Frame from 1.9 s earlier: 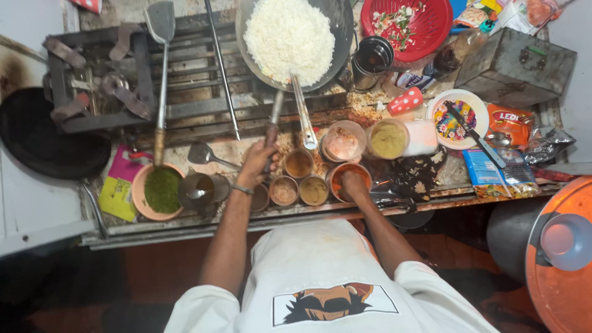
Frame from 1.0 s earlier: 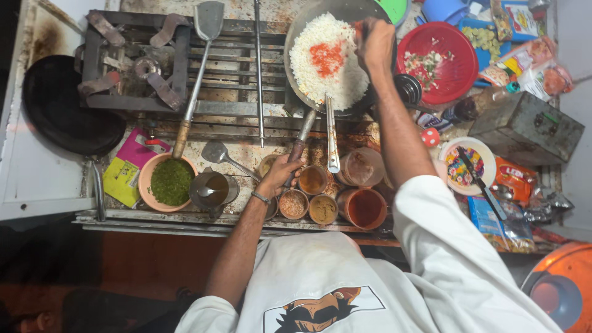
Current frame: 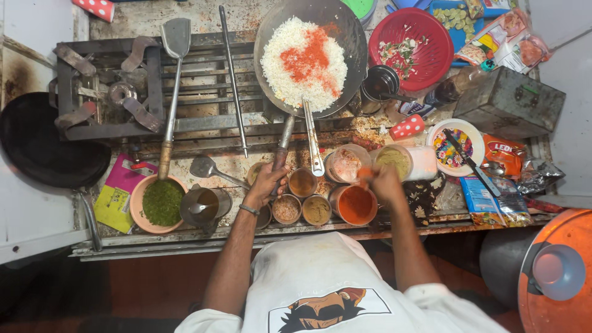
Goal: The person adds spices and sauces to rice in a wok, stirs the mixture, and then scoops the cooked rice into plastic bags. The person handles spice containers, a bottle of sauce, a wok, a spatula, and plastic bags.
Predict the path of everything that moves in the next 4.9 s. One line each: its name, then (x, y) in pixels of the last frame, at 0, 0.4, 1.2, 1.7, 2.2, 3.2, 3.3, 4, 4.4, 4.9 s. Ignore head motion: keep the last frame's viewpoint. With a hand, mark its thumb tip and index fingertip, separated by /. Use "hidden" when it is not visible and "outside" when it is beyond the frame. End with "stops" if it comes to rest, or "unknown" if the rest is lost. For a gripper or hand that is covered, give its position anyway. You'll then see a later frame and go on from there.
small orange spice spoon: (366, 173) (333, 46) hidden hidden (343, 163) (349, 54) (351, 96) (341, 166) (337, 57) (331, 33)
left hand: (287, 168)/(285, 170) (284, 166)/(284, 166) (277, 167)/(277, 166) (275, 167)/(274, 168) (273, 166)/(272, 167) (276, 167)/(273, 170) stops
right hand: (362, 176)/(360, 177) (327, 47)/(339, 47) (348, 170)/(348, 167) (334, 175)/(333, 172) (346, 165)/(337, 163) (349, 60)/(346, 59) (351, 104)/(348, 103) (345, 170)/(335, 166) (334, 50)/(335, 52) (325, 37)/(317, 7)

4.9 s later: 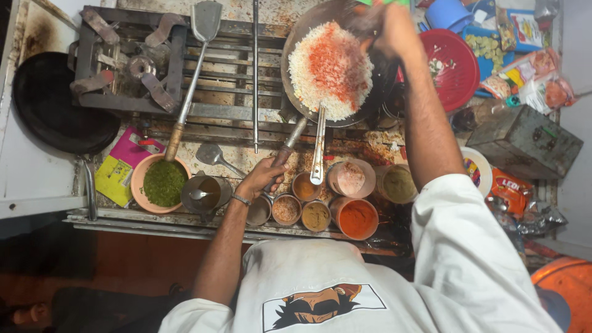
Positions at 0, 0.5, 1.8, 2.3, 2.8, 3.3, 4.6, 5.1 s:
black wok with long handle: (338, 63) (339, 69) (337, 69) (339, 74) (336, 71) (346, 71) (357, 74) (361, 78)
small orange spice spoon: (366, 43) hidden (367, 66) (349, 203) hidden hidden hidden hidden
left hand: (289, 168)/(287, 168) (289, 165)/(287, 166) (288, 165)/(285, 167) (282, 164)/(281, 164) (280, 161)/(275, 163) (280, 159)/(277, 158) (290, 160)/(287, 160) (293, 162)/(289, 162)
right hand: (359, 46)/(358, 14) (393, 186)/(398, 188) (363, 67)/(364, 34) (348, 205)/(345, 200) (306, 218)/(306, 213) (320, 210)/(321, 205) (331, 213)/(327, 210) (313, 184)/(313, 187)

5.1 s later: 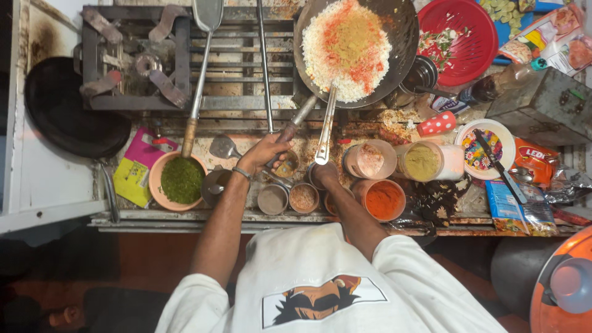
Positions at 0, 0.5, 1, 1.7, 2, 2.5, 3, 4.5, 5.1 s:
black wok with long handle: (355, 46) (352, 43) (352, 39) (355, 43) (353, 43) (358, 41) (359, 47) (341, 42) (319, 36)
steel spatula with flat handle: (330, 110) (330, 110) (330, 110) (330, 110) (330, 110) (330, 110) (330, 110) (330, 110) (334, 86)
small orange spice spoon: hidden hidden (357, 112) (327, 179) (335, 164) (348, 137) hidden hidden hidden
left hand: (292, 143)/(289, 145) (290, 143)/(286, 145) (289, 142)/(291, 140) (290, 139)/(285, 142) (289, 139)/(287, 138) (291, 138)/(286, 138) (292, 142)/(288, 141) (303, 151)/(303, 149) (318, 151)/(312, 152)
right hand: (318, 167)/(319, 169) (319, 175)/(317, 176) (359, 113)/(352, 113) (328, 179)/(329, 162) (298, 199)/(298, 200) (348, 137)/(347, 131) (321, 167)/(320, 172) (355, 69)/(363, 50) (356, 114)/(352, 117)

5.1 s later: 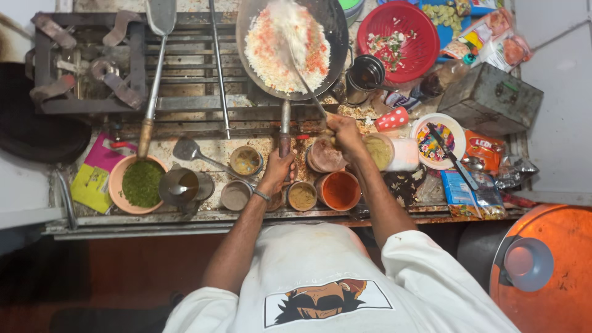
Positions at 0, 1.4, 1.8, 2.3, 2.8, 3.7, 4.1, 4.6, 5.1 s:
steel spatula with flat handle: (308, 88) (338, 108) (337, 91) (320, 97) (332, 86) (338, 113) (343, 97) (325, 74) (333, 111)
left hand: (296, 153)/(290, 155) (293, 160)/(291, 159) stops
right hand: (331, 117)/(328, 120) (346, 119)/(352, 110) (352, 111)/(358, 103) (328, 122)/(331, 115) (350, 98)/(357, 96) (349, 120)/(356, 115) (359, 115)/(362, 99) (341, 99)/(344, 87) (347, 127)/(347, 114)

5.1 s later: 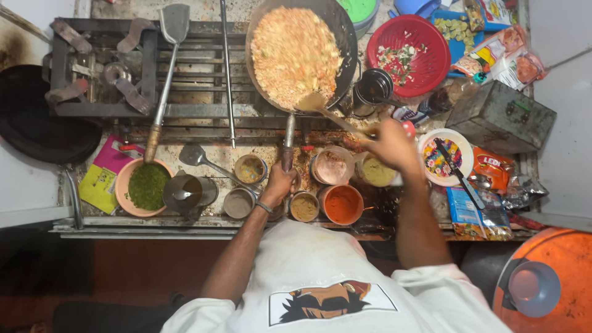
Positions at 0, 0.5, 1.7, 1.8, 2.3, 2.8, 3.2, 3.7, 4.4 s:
black wok with long handle: (302, 54) (303, 52) (305, 50) (307, 53) (311, 64) (314, 60) (323, 60) (313, 60) (305, 52)
steel spatula with flat handle: (339, 121) (334, 75) (363, 107) (340, 87) (345, 101) (340, 126) (354, 104) (340, 85) (331, 80)
left hand: (295, 168)/(293, 166) (292, 166)/(290, 163) (291, 165)/(287, 161) (291, 166)/(289, 160) (281, 167)/(280, 160) (290, 167)/(287, 158) (296, 166)/(293, 165) (294, 165)/(292, 154) (289, 164)/(285, 152)
right hand: (353, 137)/(353, 124) (354, 105)/(358, 91) (377, 135)/(376, 122) (359, 110)/(364, 99) (360, 128)/(360, 118) (358, 144)/(359, 140) (367, 130)/(372, 118) (354, 113)/(356, 103) (350, 113)/(351, 97)

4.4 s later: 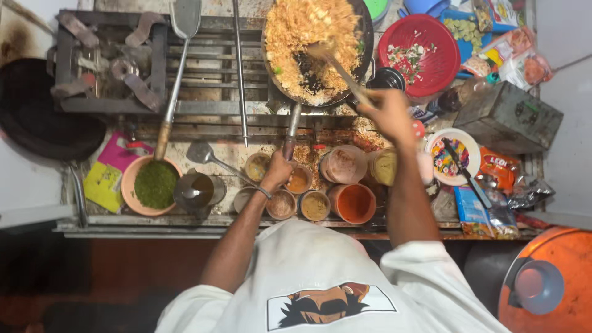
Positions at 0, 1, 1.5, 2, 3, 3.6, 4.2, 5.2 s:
black wok with long handle: (317, 46) (309, 44) (315, 47) (325, 50) (313, 54) (312, 58) (313, 55) (314, 53)
steel spatula with flat handle: (345, 76) (341, 61) (344, 101) (343, 117) (378, 116) (347, 89) (339, 78) (350, 73)
left hand: (297, 160)/(292, 147) (293, 158)/(290, 153) (290, 158)/(286, 150) (256, 145)/(254, 142) (308, 169)/(306, 168) (306, 170)/(303, 169) (306, 170)/(305, 169) (306, 165)/(304, 166)
right hand: (363, 110)/(364, 94) (358, 88)/(364, 74) (353, 117)/(357, 123) (381, 143)/(376, 132) (394, 142)/(396, 128) (366, 120)/(368, 109) (360, 111)/(363, 102) (371, 107)/(372, 98)

